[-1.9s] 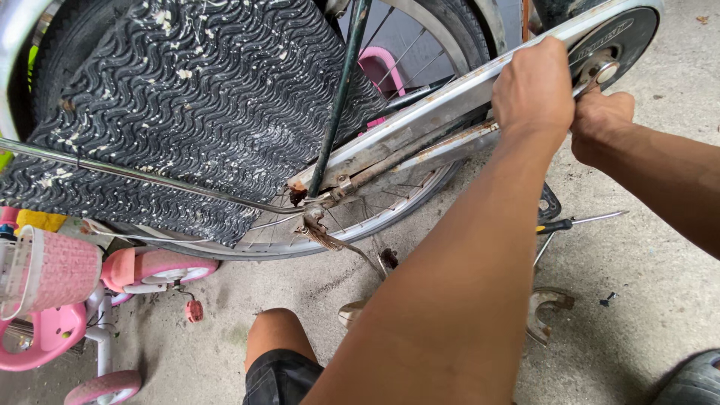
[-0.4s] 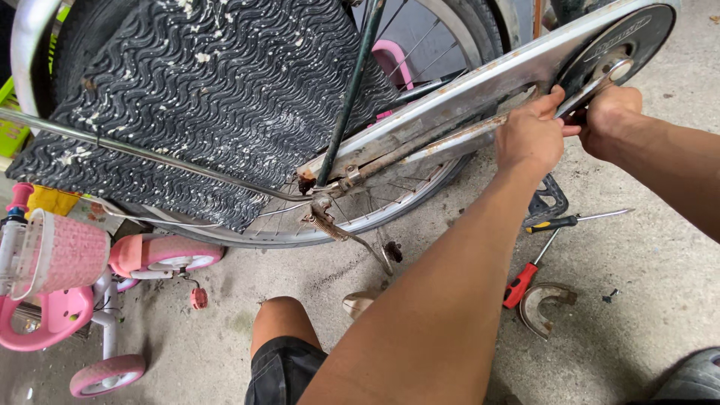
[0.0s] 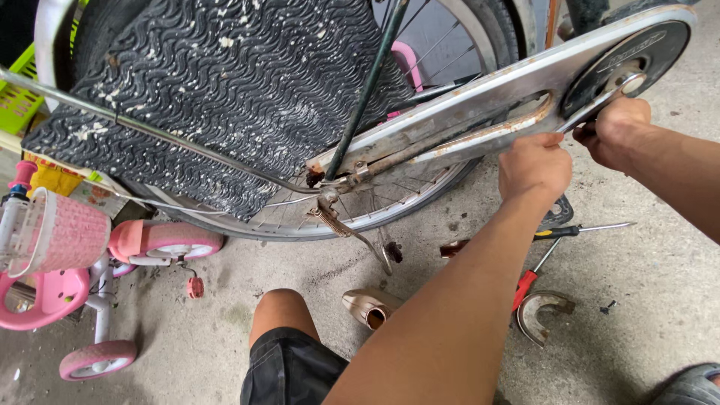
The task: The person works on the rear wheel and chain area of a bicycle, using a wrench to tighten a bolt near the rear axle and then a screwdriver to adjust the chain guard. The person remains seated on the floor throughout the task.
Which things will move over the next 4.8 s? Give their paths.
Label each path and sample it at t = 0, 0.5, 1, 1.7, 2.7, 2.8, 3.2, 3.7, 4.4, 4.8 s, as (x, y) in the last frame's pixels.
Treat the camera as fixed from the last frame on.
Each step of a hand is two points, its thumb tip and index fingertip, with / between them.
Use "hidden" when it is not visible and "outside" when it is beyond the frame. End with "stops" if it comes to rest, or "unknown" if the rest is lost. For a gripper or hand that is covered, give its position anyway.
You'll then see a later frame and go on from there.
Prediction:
left hand: (552, 153)/(562, 135) (577, 128)/(563, 94) (583, 149)/(543, 111) (579, 145)/(555, 106) (571, 126)/(563, 103) (567, 126)/(564, 100) (578, 122)/(580, 105) (575, 122)/(584, 108) (575, 122)/(582, 106) (589, 124)/(572, 98)
right hand: (607, 88)/(592, 96) (608, 88)/(596, 93) (610, 97)/(596, 98) (611, 100)/(592, 98) (609, 97)/(592, 96) (606, 99)/(592, 96) (593, 101)/(587, 102) (662, 91)/(687, 100) (599, 153)/(600, 168) (568, 215)/(576, 197)

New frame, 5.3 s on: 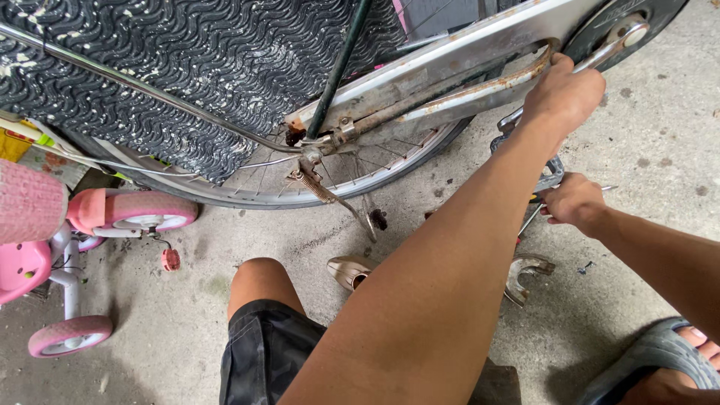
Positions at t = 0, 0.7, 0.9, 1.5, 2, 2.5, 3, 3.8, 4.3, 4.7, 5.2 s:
red-handled screwdriver: (521, 235) hidden hidden hidden (678, 129) (717, 72) (686, 65) (695, 73) (690, 78) (689, 82) (662, 75)
left hand: (591, 85)/(555, 50) (610, 88)/(561, 60) (616, 89)/(569, 55) (606, 91)/(573, 52) (604, 74)/(570, 52) (609, 72)/(567, 53) (611, 62)/(571, 53) (562, 69)/(542, 70) (570, 51)/(547, 62) stops
right hand: (542, 191)/(542, 194) (478, 246)/(476, 246) (478, 256)/(475, 257) (561, 230)/(570, 234) (689, 113)/(669, 119) (697, 63)/(686, 94) (680, 62)/(662, 91) (683, 68)/(666, 81) (688, 69)/(674, 82) (695, 61)/(663, 85) (672, 58)/(641, 97)

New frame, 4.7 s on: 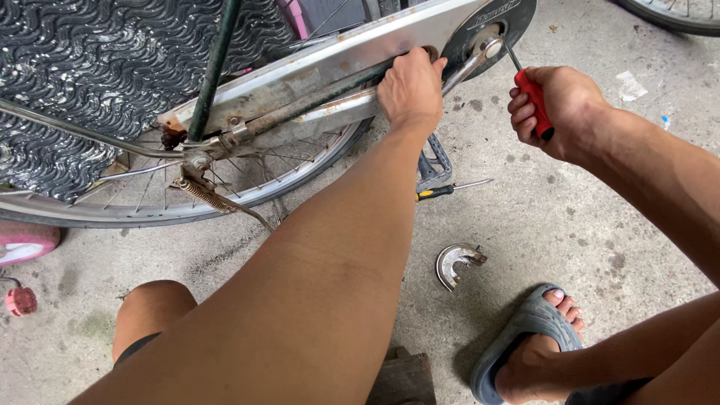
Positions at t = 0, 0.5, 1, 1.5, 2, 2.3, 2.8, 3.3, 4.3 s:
red-handled screwdriver: (528, 88) (513, 81) (505, 92) (479, 112) (541, 54) (511, 56) (521, 40) (479, 30) (493, 78)
right hand: (535, 73)/(516, 92) (518, 69)/(501, 102) (514, 72)/(494, 99) (484, 120)/(461, 115) (542, 68)/(539, 66) (490, 70)/(485, 70) (475, 45)/(473, 39) (468, 44)/(468, 46) (468, 93)/(466, 94)

